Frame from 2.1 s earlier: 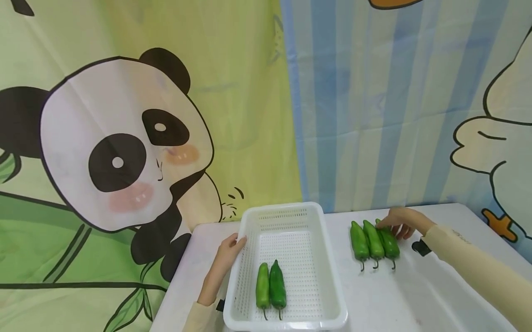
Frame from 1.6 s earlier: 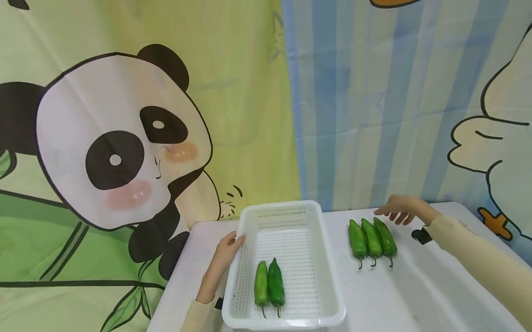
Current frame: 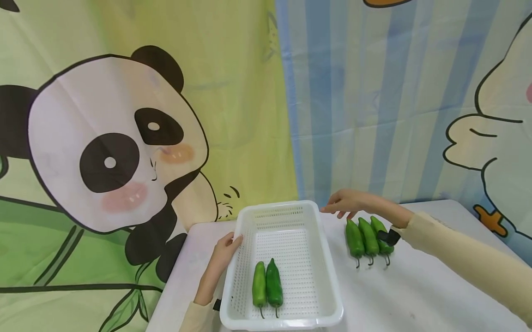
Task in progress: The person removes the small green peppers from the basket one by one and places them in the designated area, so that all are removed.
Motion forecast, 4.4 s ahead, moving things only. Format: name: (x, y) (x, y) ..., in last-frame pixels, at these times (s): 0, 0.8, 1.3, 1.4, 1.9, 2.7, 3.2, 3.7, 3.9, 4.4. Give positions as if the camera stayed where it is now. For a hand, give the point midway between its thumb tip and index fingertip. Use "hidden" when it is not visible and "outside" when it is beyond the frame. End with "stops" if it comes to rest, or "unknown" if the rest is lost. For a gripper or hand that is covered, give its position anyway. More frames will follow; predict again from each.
dark green pepper: (274, 284) (274, 284) (274, 284) (274, 284) (278, 283) (278, 275) (282, 261) (293, 250) (299, 248) (314, 242)
right hand: (323, 210) (285, 229) (274, 259) (273, 263) (272, 272) (267, 260) (272, 248) (287, 236) (291, 232) (309, 228)

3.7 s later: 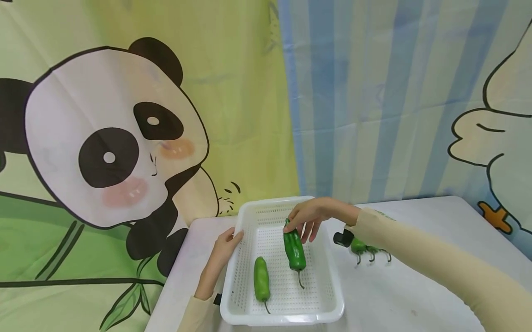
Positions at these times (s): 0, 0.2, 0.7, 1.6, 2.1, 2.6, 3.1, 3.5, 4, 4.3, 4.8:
dark green pepper: (294, 247) (300, 245) (315, 240) (369, 232) (397, 233) (403, 234) (398, 232) (398, 231) stops
right hand: (288, 233) (292, 229) (310, 224) (361, 217) (387, 214) (397, 220) (393, 220) (392, 220) (391, 211) (381, 202) (353, 193)

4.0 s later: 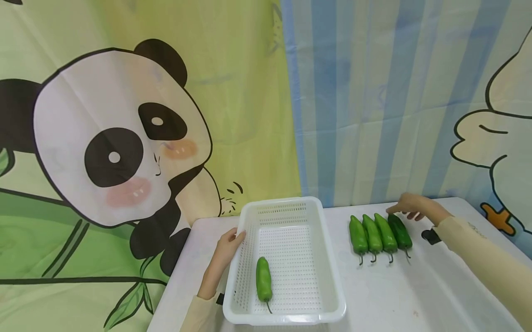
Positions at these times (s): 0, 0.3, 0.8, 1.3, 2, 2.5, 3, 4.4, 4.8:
right hand: (393, 212) (383, 203) (356, 194) (329, 197) (286, 228) (271, 254) (263, 269) (257, 274) (259, 265)

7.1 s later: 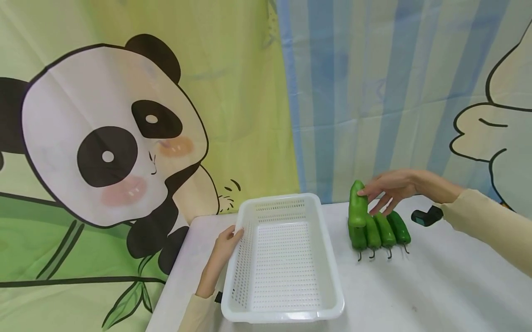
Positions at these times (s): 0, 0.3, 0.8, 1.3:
light green pepper: (357, 206) (380, 206) (411, 215) hidden
right hand: (360, 196) (380, 200) (408, 208) unknown

